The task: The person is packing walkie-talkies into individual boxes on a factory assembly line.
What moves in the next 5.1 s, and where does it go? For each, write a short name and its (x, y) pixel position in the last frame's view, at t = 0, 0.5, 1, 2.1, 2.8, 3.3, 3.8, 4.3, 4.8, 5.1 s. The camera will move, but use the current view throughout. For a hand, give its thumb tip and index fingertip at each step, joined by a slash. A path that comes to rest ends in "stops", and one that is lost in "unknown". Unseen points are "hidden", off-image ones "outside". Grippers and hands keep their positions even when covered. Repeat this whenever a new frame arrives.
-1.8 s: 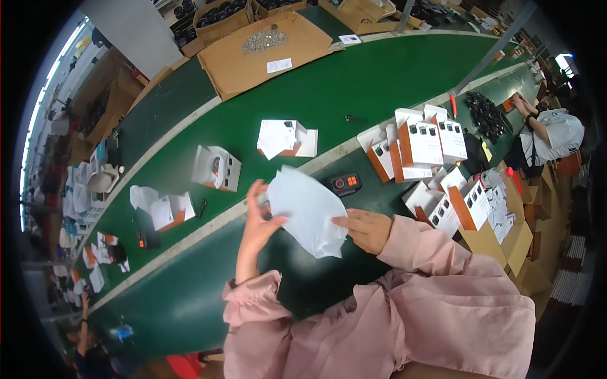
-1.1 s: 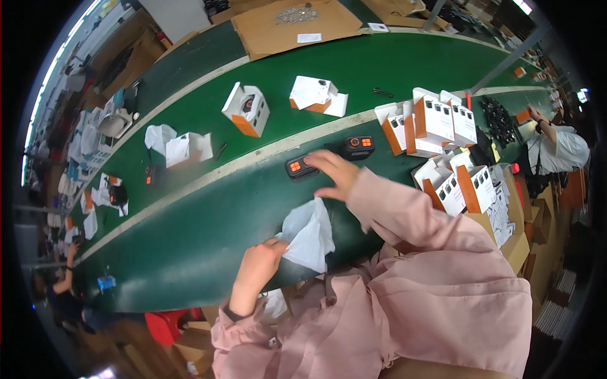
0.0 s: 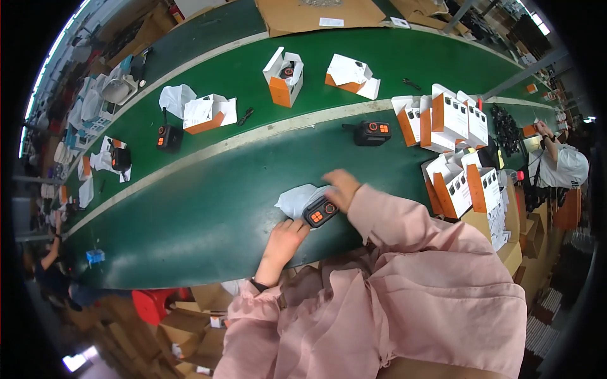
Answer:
white plastic bag: (297, 200) (315, 208) (341, 214) (344, 223) (344, 213) (335, 195) (335, 198) (315, 49) (353, 30) (353, 30)
white and orange box: (351, 76) (351, 76) (351, 76) (391, 91) (331, 179) (332, 175) (333, 171) (310, 48) (344, 37) (344, 37)
black walkie-talkie with orange buttons: (372, 133) (372, 133) (372, 133) (372, 133) (372, 133) (372, 133) (372, 133) (368, 143) (365, 153) (369, 155)
white and orange box: (208, 114) (208, 114) (208, 114) (208, 114) (208, 114) (208, 114) (208, 114) (208, 114) (208, 114) (297, 75)
left hand: (307, 235)/(308, 231) (297, 242)/(305, 232) (331, 98)/(327, 91) (370, 124)/(353, 74) (319, 175)/(313, 149) (312, 196)/(314, 182) (338, 205)/(317, 176) (310, 83)/(291, 66) (270, 110)/(262, 75) (286, 85)/(270, 73)
right hand: (327, 198)/(325, 176) (347, 198)/(342, 188) (352, 217)/(348, 209) (363, 225)/(355, 214) (357, 211)/(336, 184) (338, 216)/(331, 185) (338, 215)/(323, 195) (363, 141)/(361, 111) (369, 164)/(365, 138) (371, 166)/(371, 141)

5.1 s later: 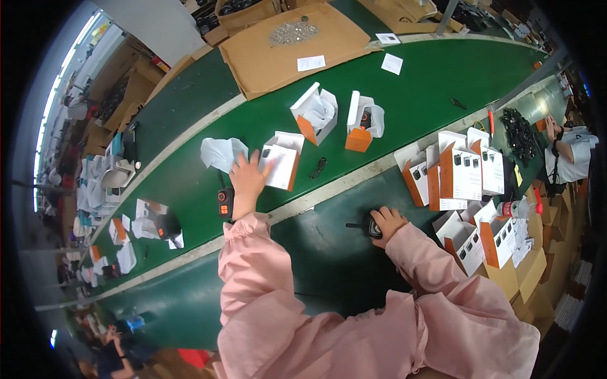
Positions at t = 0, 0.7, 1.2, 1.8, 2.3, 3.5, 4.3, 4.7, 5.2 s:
black walkie-talkie with orange buttons: (374, 226) (377, 244) (378, 240) (345, 287) (365, 274) (319, 330) (334, 307) hidden hidden
white plastic bag: (222, 153) (290, 247) (299, 276) (309, 291) (299, 281) (330, 340) (336, 301) (323, 302) (348, 275)
white and orange box: (281, 161) (302, 190) (302, 190) (302, 190) (302, 190) (302, 190) (302, 190) (302, 190) (354, 107)
left hand: (274, 167)/(255, 153) (283, 255)/(278, 234) (296, 289)/(288, 269) (330, 311)/(327, 284) (308, 303)/(297, 287) (315, 348)/(321, 339) (316, 335)/(321, 329) (354, 186)/(340, 162) (351, 153)/(310, 107)
right hand: (377, 240)/(374, 213) (390, 246)/(371, 238) (385, 243)/(368, 231) (352, 299)/(351, 269) (371, 285)/(358, 286) (338, 347)/(318, 306) (360, 287)/(366, 282) (357, 292)/(350, 286) (371, 255)/(373, 235)

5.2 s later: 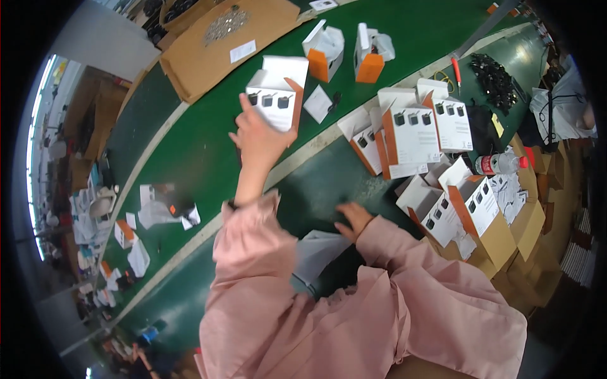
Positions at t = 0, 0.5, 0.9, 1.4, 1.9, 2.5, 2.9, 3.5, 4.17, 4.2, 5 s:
white plastic bag: (319, 254) (319, 254) (298, 259) (271, 328) (292, 303) (221, 179) (226, 156) stops
white and orange box: (275, 97) (266, 322) (250, 326) (260, 319) (272, 311) (214, 187) (227, 161) stops
black walkie-talkie with orange buttons: (239, 188) (239, 188) (239, 188) (239, 188) (239, 188) (239, 188) (288, 123) (318, 235) (320, 239) (321, 244) (295, 300)
white plastic bag: (156, 212) (156, 212) (156, 212) (156, 212) (156, 212) (156, 212) (177, 189) (261, 239) (294, 245) (291, 245) (312, 279)
left hand: (292, 137)/(243, 104) (273, 307)/(245, 298) (259, 306)/(238, 301) (273, 299)/(256, 287) (286, 296)/(277, 276) (253, 186)/(228, 180) (198, 180)/(179, 176) (238, 258)/(230, 245) (276, 283)/(276, 269) (275, 280)/(276, 269) (296, 294)/(298, 289)
right hand: (337, 229)/(337, 210) (304, 300)/(280, 280) (305, 270)/(311, 234) (292, 329)/(276, 305) (304, 295)/(290, 285) (305, 205)/(297, 179) (295, 132)/(307, 104) (338, 229)/(323, 223) (332, 231)/(337, 199) (333, 232)/(338, 200) (322, 280)/(300, 264)

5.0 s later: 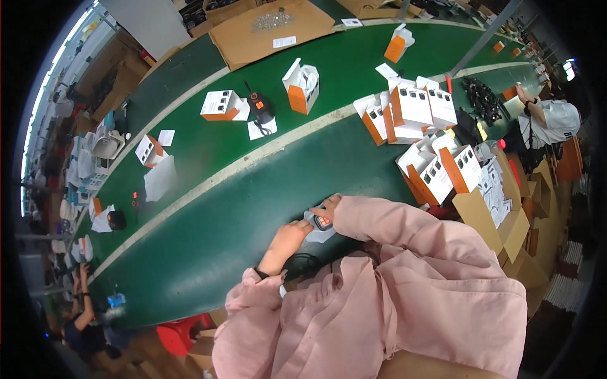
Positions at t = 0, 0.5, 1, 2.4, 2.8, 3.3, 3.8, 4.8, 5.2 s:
black walkie-talkie with orange buttons: (319, 221) (325, 218) (313, 219) hidden hidden (310, 229) (304, 201) hidden hidden
white plastic bag: (321, 232) (320, 225) (311, 218) (313, 237) (303, 218) (280, 227) (293, 202) (288, 205) (282, 219)
left hand: (309, 234)/(311, 230) (306, 237)/(313, 232) (298, 240)/(302, 235) (280, 230)/(292, 223) (275, 229)/(286, 218) (265, 231)/(283, 216) (296, 243)/(284, 236) (313, 249)/(317, 239) (240, 118)/(235, 85)
right hand: (335, 224)/(317, 207) (346, 200)/(349, 199) (338, 198)/(340, 196) (309, 236)/(302, 227) (330, 215)/(319, 206) (313, 250)/(307, 242) (301, 217)/(292, 187) (301, 210)/(307, 179) (296, 223)/(284, 204)

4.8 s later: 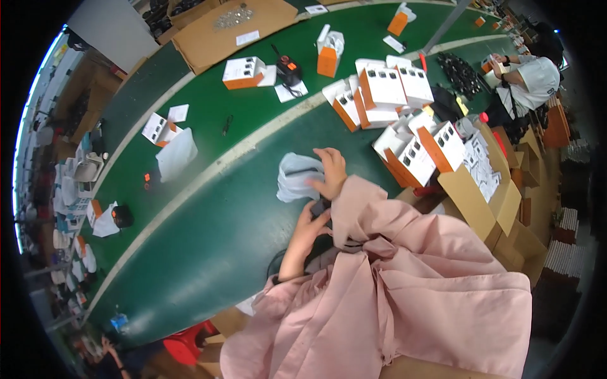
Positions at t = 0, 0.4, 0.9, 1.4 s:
white plastic bag: (299, 176) (290, 195) (301, 193) (302, 190)
white and orange box: (246, 73) (246, 73) (284, 42) (283, 136)
left hand: (328, 209)/(329, 203) (247, 105)/(240, 76) (266, 92)/(251, 59) (275, 170)/(253, 137)
right hand: (311, 179)/(315, 149) (304, 196)/(291, 181) (309, 194)/(303, 182) (320, 185)/(298, 176)

